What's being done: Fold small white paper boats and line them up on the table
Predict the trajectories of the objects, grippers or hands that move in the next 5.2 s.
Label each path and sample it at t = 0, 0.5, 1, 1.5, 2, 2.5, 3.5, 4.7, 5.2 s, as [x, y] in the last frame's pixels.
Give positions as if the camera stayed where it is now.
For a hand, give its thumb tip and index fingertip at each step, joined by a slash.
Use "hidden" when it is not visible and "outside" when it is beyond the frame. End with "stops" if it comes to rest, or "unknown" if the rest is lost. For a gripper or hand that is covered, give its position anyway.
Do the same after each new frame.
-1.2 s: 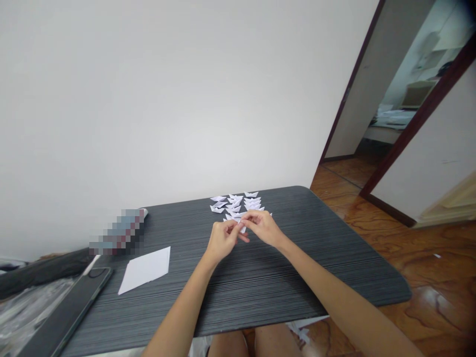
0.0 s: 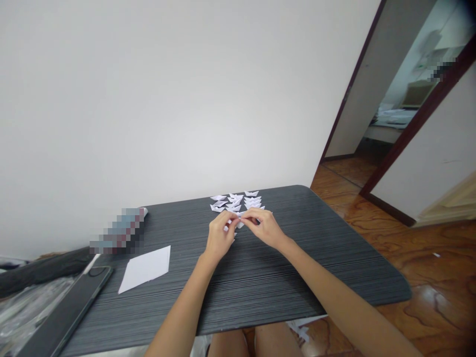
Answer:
left hand: [238, 220]/[241, 221] [232, 217]/[236, 219] [240, 222]/[242, 222] [241, 226]/[243, 226] [238, 222]/[240, 222] [236, 217]/[236, 212] [240, 220]/[238, 212] [239, 228]/[244, 225] [240, 228]/[245, 225]
right hand: [242, 220]/[240, 223] [243, 220]/[243, 226] [243, 222]/[241, 224] [243, 227]/[243, 226] [245, 224]/[244, 221] [248, 216]/[243, 214] [243, 225]/[237, 222] [249, 222]/[244, 228] [250, 220]/[246, 225]

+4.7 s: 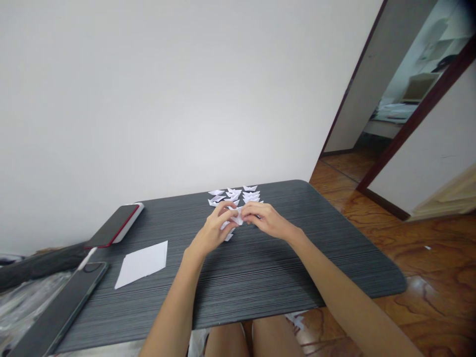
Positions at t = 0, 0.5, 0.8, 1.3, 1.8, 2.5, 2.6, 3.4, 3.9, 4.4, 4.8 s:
small white paper boat: [239, 216] [239, 214] [239, 213] [237, 212] [237, 216] [237, 216] [237, 215] [237, 209] [236, 211] [206, 212] [213, 210]
left hand: [236, 223]/[241, 220] [237, 223]/[242, 220] [238, 221]/[242, 219] [237, 217]/[234, 206] [240, 218]/[240, 221] [234, 216]/[238, 205] [229, 212]/[233, 200] [229, 212]/[231, 214] [228, 216]/[231, 219] [198, 215]/[201, 220] [205, 211]/[209, 210]
right hand: [246, 217]/[241, 223] [247, 214]/[243, 220] [243, 220]/[242, 217] [242, 215]/[241, 204] [239, 219]/[237, 214] [240, 216]/[241, 216] [242, 216]/[242, 215] [247, 207]/[245, 208] [247, 211]/[240, 212] [251, 206]/[245, 206] [251, 207]/[245, 207]

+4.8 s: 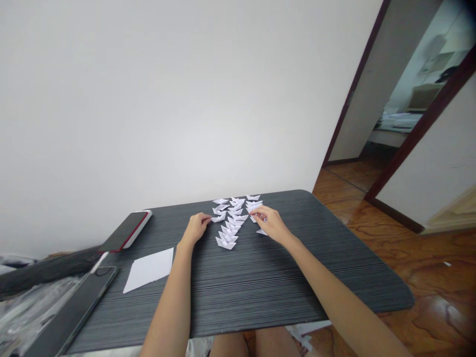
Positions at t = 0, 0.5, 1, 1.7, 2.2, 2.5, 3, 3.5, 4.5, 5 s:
white paper sheet: [150, 269] [150, 269] [152, 267] [154, 264] [152, 270] [174, 233] [248, 206] [249, 216] [251, 218] [246, 219]
left hand: [210, 219]/[214, 218] [175, 259]/[178, 239] [159, 275]/[160, 264] [164, 267]/[162, 254] [152, 258]/[156, 259] [176, 224]/[177, 228] [234, 198]/[240, 204] [238, 209]/[240, 209] [247, 221]/[254, 217] [245, 216]/[243, 223]
right hand: [255, 216]/[249, 216] [256, 215]/[250, 214] [258, 215]/[251, 215] [258, 217]/[251, 217] [258, 217]/[251, 216] [255, 216]/[250, 216] [252, 209]/[250, 205] [256, 211]/[250, 207] [256, 205]/[249, 212] [251, 213]/[250, 209]

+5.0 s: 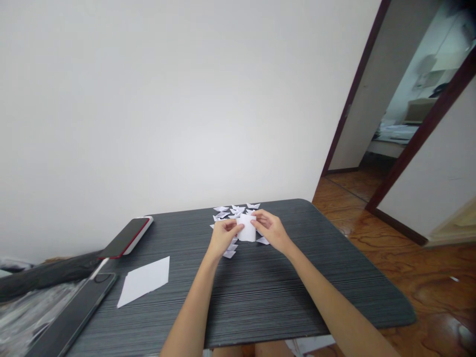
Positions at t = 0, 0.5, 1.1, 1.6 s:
white paper sheet: [246, 228] [246, 233] [249, 225] [244, 244]
right hand: [251, 222]/[250, 218] [251, 226]/[252, 227] [258, 215]/[251, 213] [246, 239]/[239, 236]

